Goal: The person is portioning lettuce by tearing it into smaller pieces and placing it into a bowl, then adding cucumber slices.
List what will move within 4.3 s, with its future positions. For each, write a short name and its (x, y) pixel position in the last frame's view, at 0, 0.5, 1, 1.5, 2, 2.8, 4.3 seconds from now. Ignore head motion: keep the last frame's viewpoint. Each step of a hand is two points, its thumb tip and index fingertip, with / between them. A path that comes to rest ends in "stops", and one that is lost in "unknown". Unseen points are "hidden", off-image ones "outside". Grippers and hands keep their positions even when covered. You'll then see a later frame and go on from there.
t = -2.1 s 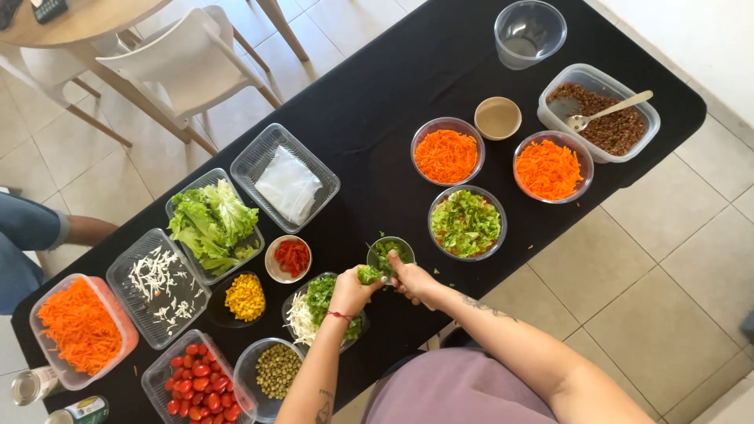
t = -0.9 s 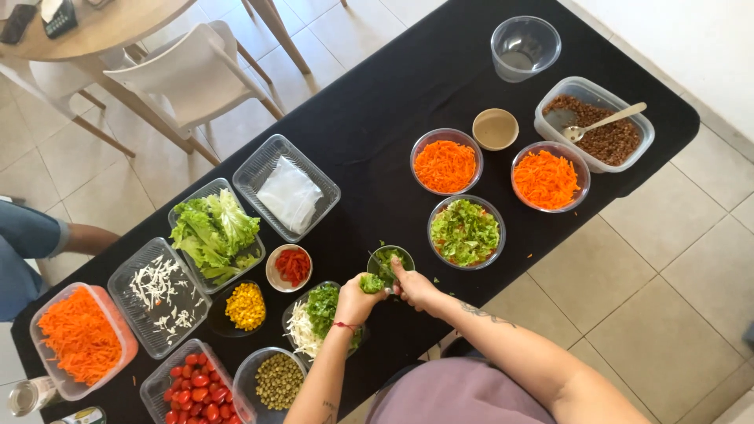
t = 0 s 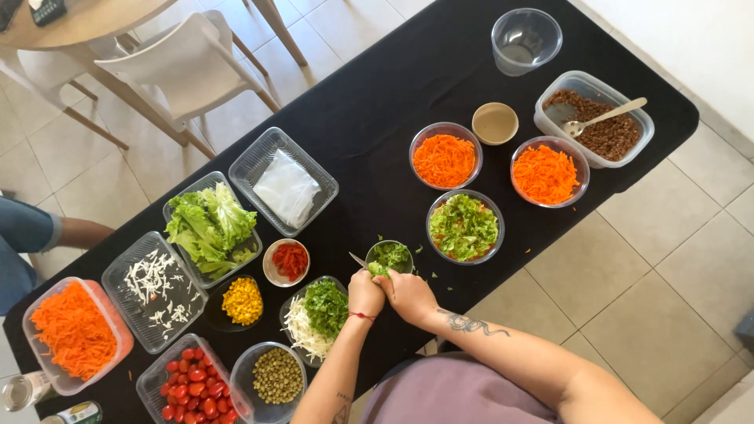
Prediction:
small knife with cream handle: (369, 267) (392, 284) (374, 270) (369, 269) (368, 261) (373, 264) (377, 269)
right hand: (378, 279)/(391, 284) (394, 252)/(395, 292) (369, 287)/(392, 288) (376, 268)/(386, 298) (372, 274)/(392, 288) (376, 271)/(393, 290) (378, 271)/(380, 289)

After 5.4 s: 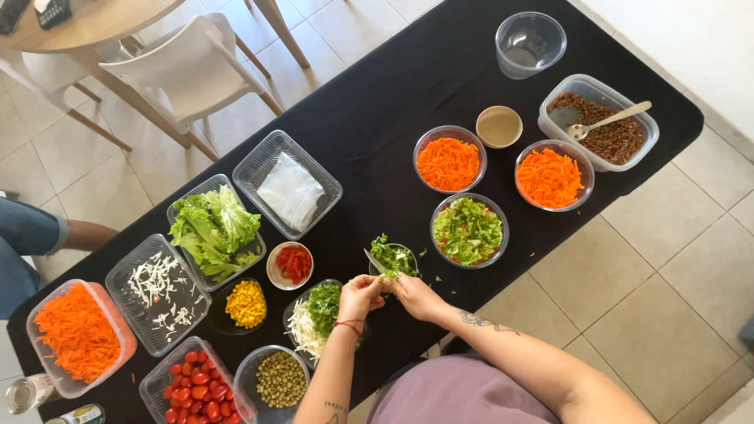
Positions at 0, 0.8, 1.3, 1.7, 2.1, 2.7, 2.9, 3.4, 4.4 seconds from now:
small knife with cream handle: (384, 271) (383, 269) (394, 284) (406, 291) (394, 270) (384, 269) (385, 268) (406, 262) (418, 267)
left hand: (382, 279)/(381, 281) (385, 277)/(384, 278) (385, 277)/(381, 274) (382, 279)/(379, 271) (382, 284)/(381, 277) (383, 273)/(378, 271) (385, 278)/(378, 274) (387, 267)/(386, 263) (357, 253)/(393, 225)
right hand: (383, 276)/(388, 288) (388, 271)/(396, 286) (398, 253)/(394, 292) (403, 248)/(393, 293) (393, 273)/(409, 274) (383, 267)/(392, 289) (385, 269)/(402, 281) (411, 277)/(408, 266) (438, 275)/(430, 268)

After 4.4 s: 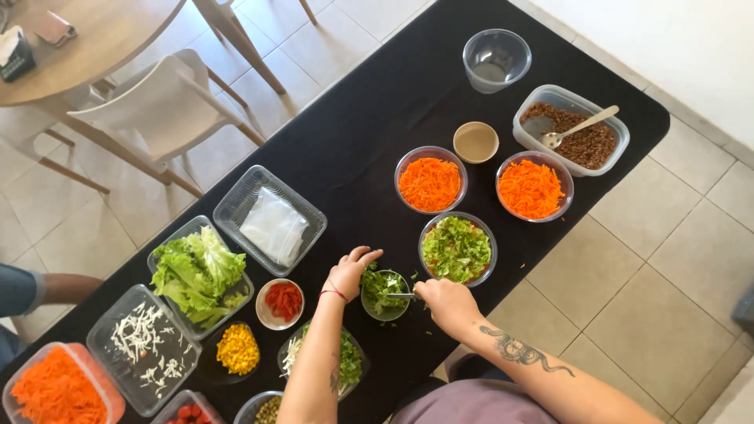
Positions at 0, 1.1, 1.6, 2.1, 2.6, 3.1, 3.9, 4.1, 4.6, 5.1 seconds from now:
small knife with cream handle: (411, 296) (408, 296) (418, 285) (453, 262) (483, 212) (499, 188) (502, 191) (502, 189) (518, 182) (560, 144)
small round metal cup: (385, 296) (385, 296) (385, 296) (390, 296) (456, 251) (464, 220) (478, 228) (478, 224) (486, 210) (518, 168)
left hand: (349, 285)/(382, 252) (404, 306)/(402, 293) (387, 313)/(389, 310) (404, 323)/(383, 268) (476, 281)/(430, 222) (474, 247)/(431, 214) (487, 238)/(479, 218) (481, 233)/(481, 221) (508, 217)/(512, 198) (468, 266)/(465, 235)
right hand: (433, 302)/(424, 295) (430, 297)/(418, 297) (436, 297)/(433, 288) (456, 287)/(465, 269) (476, 233)/(464, 230) (488, 203)/(478, 196) (498, 215)/(487, 206) (498, 211)/(487, 204) (510, 194)/(502, 192) (549, 156)/(540, 152)

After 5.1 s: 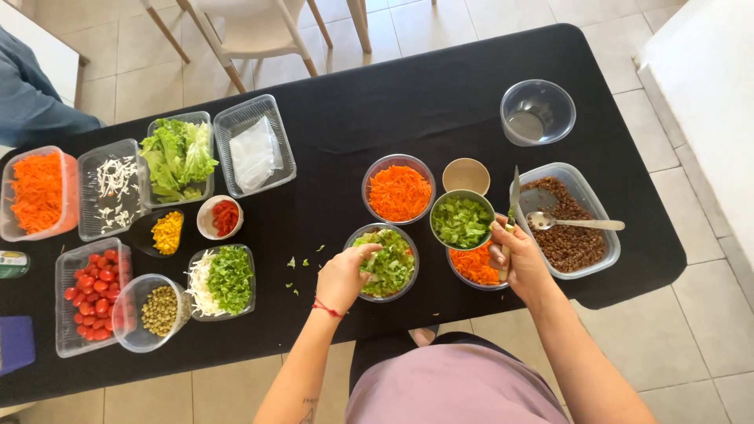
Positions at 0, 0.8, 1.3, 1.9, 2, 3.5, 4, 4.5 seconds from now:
small knife with cream handle: (511, 220) (503, 219) (503, 223) (504, 225) (502, 229) (497, 225) (505, 225) (508, 229)
small round metal cup: (462, 220) (453, 222) (454, 225) (455, 228) (454, 231) (448, 230) (455, 228) (459, 231)
left hand: (366, 278)/(379, 250) (393, 270)/(400, 255) (389, 270)/(388, 246) (389, 268)/(390, 250) (390, 264)/(390, 256) (354, 268)/(351, 266) (367, 264)/(374, 258) (373, 255)/(375, 256)
right hand: (494, 226)/(490, 217) (485, 225)/(480, 216) (485, 229)/(481, 221) (486, 233)/(483, 225) (484, 233)/(483, 226) (479, 232)/(476, 224) (487, 232)/(481, 224) (491, 234)/(488, 227)

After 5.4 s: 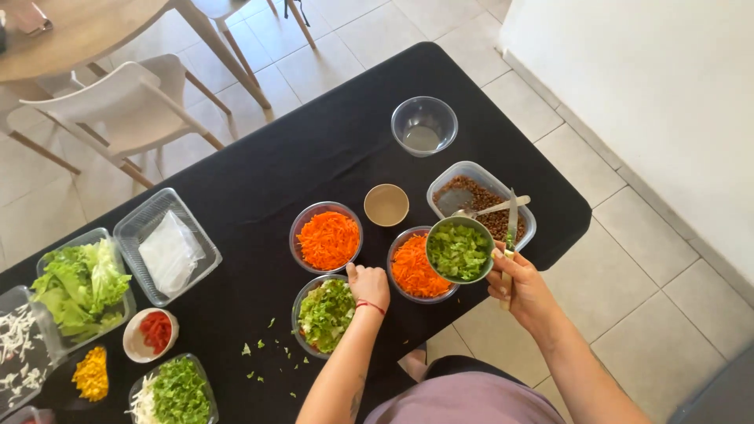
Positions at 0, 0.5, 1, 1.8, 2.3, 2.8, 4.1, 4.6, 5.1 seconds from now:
small knife with cream handle: (510, 245) (451, 241) (428, 242) (402, 261) (435, 237) (434, 240) (354, 292) (303, 312) (287, 335)
small round metal cup: (459, 250) (408, 251) (388, 262) (366, 286) (394, 255) (393, 259) (319, 324) (254, 356) (252, 362)
left hand: (374, 276)/(379, 283) (328, 326)/(332, 311) (347, 314)/(349, 300) (338, 294)/(343, 285) (333, 335)/(334, 314) (333, 324)/(331, 312) (345, 355)/(276, 311) (273, 372)/(223, 339) (278, 367)/(286, 389)
right hand: (493, 253)/(485, 243) (438, 247)/(431, 242) (415, 255)/(410, 248) (388, 275)/(382, 268) (422, 249)/(417, 241) (420, 252)/(413, 245) (342, 311)/(333, 302) (293, 334)/(285, 326) (273, 337)/(256, 350)

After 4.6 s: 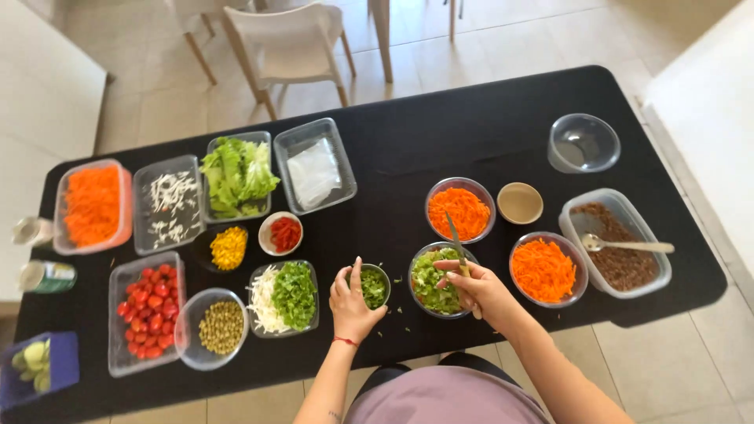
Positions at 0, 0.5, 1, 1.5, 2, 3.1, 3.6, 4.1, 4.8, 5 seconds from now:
small knife with cream handle: (462, 261) (452, 273) (367, 287) (372, 295) (403, 290) (362, 298) (356, 294) stops
left hand: (384, 307)/(358, 260) (436, 296)/(433, 318) (342, 313)/(344, 338) (349, 321)/(349, 346) (380, 313)/(378, 337) (351, 344)/(352, 348) (397, 327)/(411, 302) (426, 300)/(422, 253) (340, 388)/(306, 355) outside/(273, 403)
right hand: (449, 276)/(436, 267) (439, 270)/(416, 276) (464, 284)/(451, 264) (452, 293)/(445, 289) (459, 288)/(450, 273) (361, 310)/(368, 319) (390, 309)/(392, 304) (426, 236)/(445, 202) (350, 352)/(322, 309) (312, 388)/(279, 348)

